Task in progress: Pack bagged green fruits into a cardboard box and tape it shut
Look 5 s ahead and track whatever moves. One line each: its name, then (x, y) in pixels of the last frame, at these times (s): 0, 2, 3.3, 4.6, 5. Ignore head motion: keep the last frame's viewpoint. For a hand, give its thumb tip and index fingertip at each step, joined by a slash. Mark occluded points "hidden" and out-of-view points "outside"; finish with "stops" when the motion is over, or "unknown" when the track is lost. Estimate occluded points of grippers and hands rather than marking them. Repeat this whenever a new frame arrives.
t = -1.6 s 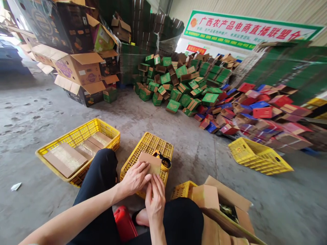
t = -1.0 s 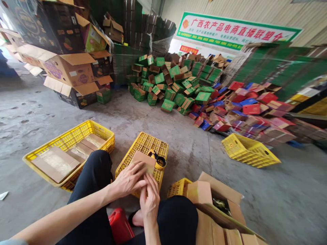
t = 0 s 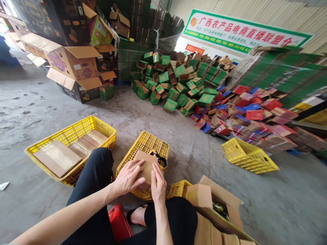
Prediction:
small taped brown cardboard box: (145, 169) (145, 171) (144, 177) stops
left hand: (144, 180)/(143, 170) (127, 169)/(127, 157) (129, 187)/(133, 172) (130, 182)/(133, 164) (135, 185)/(135, 165)

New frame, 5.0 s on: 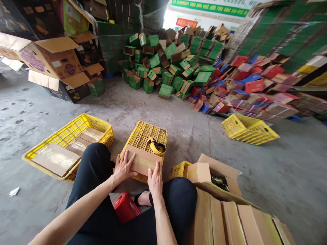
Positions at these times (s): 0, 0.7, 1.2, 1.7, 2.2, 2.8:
left hand: (136, 172)/(134, 154) (146, 175)/(147, 159) (131, 160)/(126, 148) (145, 181)/(140, 159) (139, 178)/(141, 161) (138, 180)/(141, 161)
right hand: (149, 169)/(158, 161) (150, 168)/(157, 159) (149, 168)/(157, 159) (149, 168)/(155, 160) (141, 177)/(143, 168) (143, 175)/(146, 168)

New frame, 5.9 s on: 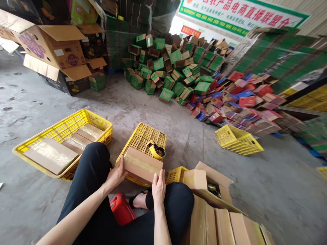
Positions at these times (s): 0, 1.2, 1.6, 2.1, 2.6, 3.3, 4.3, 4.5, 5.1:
small taped brown cardboard box: (143, 167) (145, 163) (140, 159) (137, 155) (138, 157) (138, 159) (135, 158) stops
left hand: (127, 171)/(123, 155) (135, 167)/(139, 156) (130, 162)/(134, 151) (125, 160)/(129, 150) (134, 158)/(135, 147) (134, 159)/(135, 148) (129, 171)/(133, 165) (133, 170)/(134, 158) (137, 174)/(137, 155)
right hand: (157, 174)/(161, 170) (135, 165)/(143, 156) (136, 162)/(132, 151) (131, 151)/(128, 143) (132, 156)/(130, 146) (148, 159)/(148, 151) (147, 161)/(144, 157) stops

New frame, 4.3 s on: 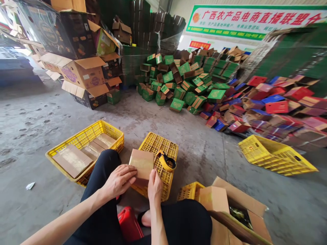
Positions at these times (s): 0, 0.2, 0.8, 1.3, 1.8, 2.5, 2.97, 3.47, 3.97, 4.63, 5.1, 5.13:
small taped brown cardboard box: (141, 167) (142, 167) (143, 167) (142, 166) (142, 166) (142, 167) (141, 167) (142, 167) (143, 167) (140, 169) (137, 174) (137, 175)
left hand: (135, 179)/(139, 174) (139, 179)/(140, 167) (143, 184)/(143, 164) (143, 186)/(143, 164) (141, 184)/(140, 161) (142, 189)/(141, 165) (141, 190)/(143, 165) (144, 190)/(145, 167) (142, 180)/(145, 162) (143, 188)/(142, 163) (139, 190)/(139, 166) (138, 191)/(139, 167)
right hand: (153, 170)/(151, 167) (154, 170)/(152, 167) (153, 170)/(153, 167) (153, 170)/(151, 167) (153, 170)/(151, 166) (153, 170)/(152, 167) (152, 171)/(152, 167) (152, 172)/(153, 166) (148, 181)/(151, 170) (149, 179)/(149, 167) unknown

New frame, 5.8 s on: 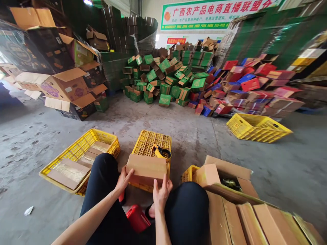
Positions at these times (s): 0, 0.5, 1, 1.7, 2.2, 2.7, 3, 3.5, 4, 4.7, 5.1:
left hand: (132, 167)/(128, 162) (134, 173)/(131, 163) (143, 182)/(138, 167) (138, 183)/(138, 167) (137, 183)/(138, 166) (137, 184)/(138, 166) (137, 183)/(138, 167) (136, 184)/(138, 167) (152, 186)/(151, 170) (152, 190)/(154, 175) (156, 195)/(157, 177)
right hand: (156, 180)/(164, 174) (149, 178)/(155, 171) (143, 178)/(146, 169) (147, 167)/(147, 170) (145, 167)/(148, 170) (145, 166)/(148, 170) (150, 168)/(148, 167) (157, 173)/(155, 167) (157, 175)/(158, 167) stops

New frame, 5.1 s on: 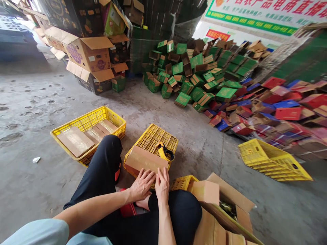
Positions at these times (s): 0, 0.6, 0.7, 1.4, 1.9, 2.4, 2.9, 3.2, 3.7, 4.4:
left hand: (150, 191)/(157, 176) (131, 175)/(137, 160) (130, 174)/(135, 158) (139, 174)/(139, 155) (137, 169)/(140, 155) (140, 173)/(140, 155) (155, 184)/(162, 168) (153, 184)/(162, 168) (153, 186)/(161, 168) (158, 185)/(165, 168)
right hand: (158, 175)/(158, 168) (157, 174)/(156, 171) (157, 174)/(156, 171) (145, 168)/(150, 166) (141, 164)/(144, 159) (161, 175)/(163, 174) (161, 177)/(164, 174) (162, 182)/(162, 177) (166, 173)/(165, 169) (166, 171)/(163, 168)

